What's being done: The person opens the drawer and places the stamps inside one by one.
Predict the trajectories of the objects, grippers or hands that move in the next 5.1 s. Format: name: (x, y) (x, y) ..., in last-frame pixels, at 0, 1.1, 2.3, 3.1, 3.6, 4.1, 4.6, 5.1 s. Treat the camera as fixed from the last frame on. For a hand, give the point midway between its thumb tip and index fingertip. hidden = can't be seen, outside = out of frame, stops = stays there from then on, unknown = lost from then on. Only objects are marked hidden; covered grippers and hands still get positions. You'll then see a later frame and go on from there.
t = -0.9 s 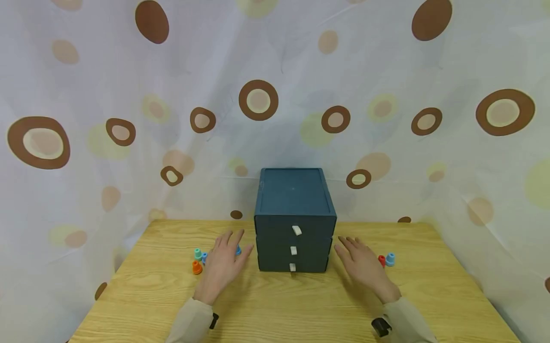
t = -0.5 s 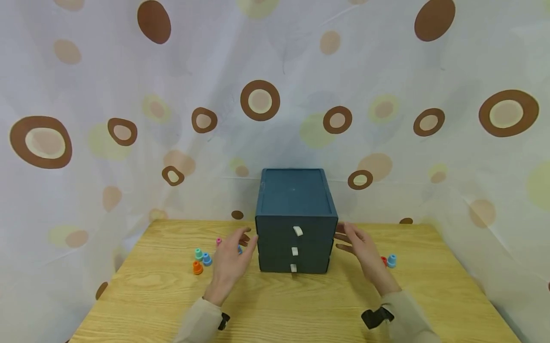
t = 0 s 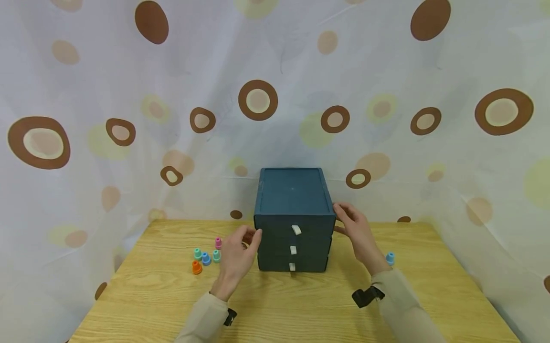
dark blue drawer with white pull tab: (295, 226) (296, 224) (296, 232) (297, 245) (298, 250) (298, 254) stops
left hand: (268, 231) (300, 229) (305, 240) (306, 254) (306, 259) (307, 264) (307, 265) (308, 268)

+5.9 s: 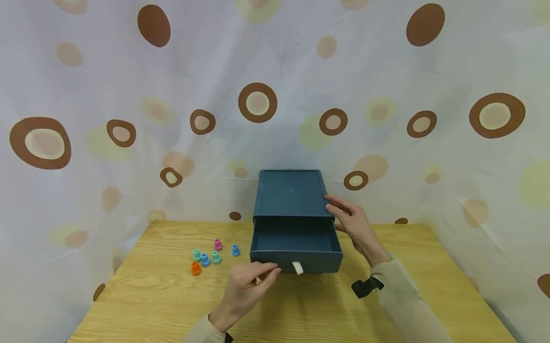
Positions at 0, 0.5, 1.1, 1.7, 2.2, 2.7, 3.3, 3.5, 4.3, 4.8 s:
orange stamp: (196, 269) (196, 269) (196, 269) (196, 269) (196, 269) (196, 269) (196, 269) (196, 269) (194, 258) (202, 250)
left hand: (285, 267) (244, 258) (223, 246) (207, 241) (205, 247) (207, 257) (210, 262) (208, 262) (207, 253) (215, 243)

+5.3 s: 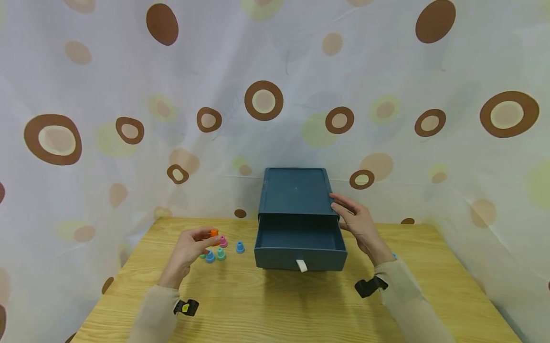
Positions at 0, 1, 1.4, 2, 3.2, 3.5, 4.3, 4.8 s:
orange stamp: (215, 235) (228, 223) (239, 217) (252, 213) (273, 218) (277, 219) (282, 226) (284, 228)
left hand: (227, 231) (240, 219) (250, 214) (263, 211) (282, 213) (286, 216) (291, 222) (292, 224)

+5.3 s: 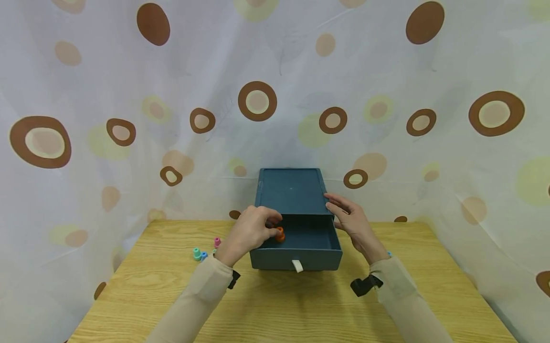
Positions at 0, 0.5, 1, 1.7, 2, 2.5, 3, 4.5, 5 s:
left hand: (288, 225) (285, 222) (275, 215) (257, 215) (248, 219) (237, 223) (226, 227) (206, 236) (206, 240)

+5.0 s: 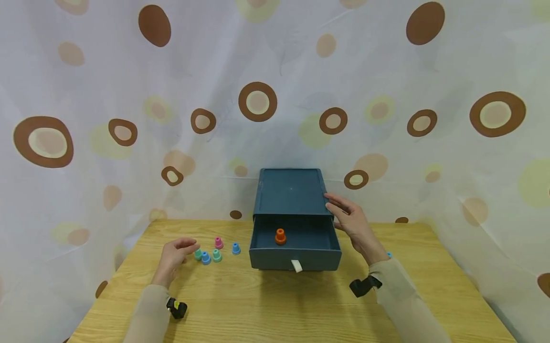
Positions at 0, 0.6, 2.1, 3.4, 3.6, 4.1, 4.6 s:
mint green stamp: (198, 253) (198, 252) (197, 250) (203, 232) (207, 228) (213, 222) (221, 218)
left hand: (207, 240) (208, 245) (208, 244) (214, 225) (218, 221) (223, 216) (231, 213)

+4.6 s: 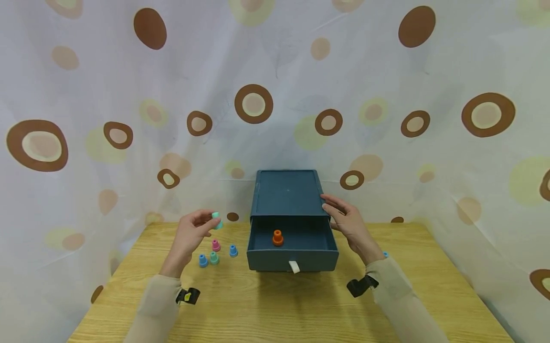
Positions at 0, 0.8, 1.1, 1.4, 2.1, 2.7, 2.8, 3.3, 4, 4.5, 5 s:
mint green stamp: (217, 220) (225, 218) (228, 218) (234, 217) (252, 219) (266, 221) (268, 222) (277, 221) (288, 223) (292, 228) (292, 231)
left hand: (228, 214) (237, 213) (240, 212) (244, 212) (261, 214) (275, 217) (277, 217) (285, 217) (296, 219) (300, 225) (300, 226)

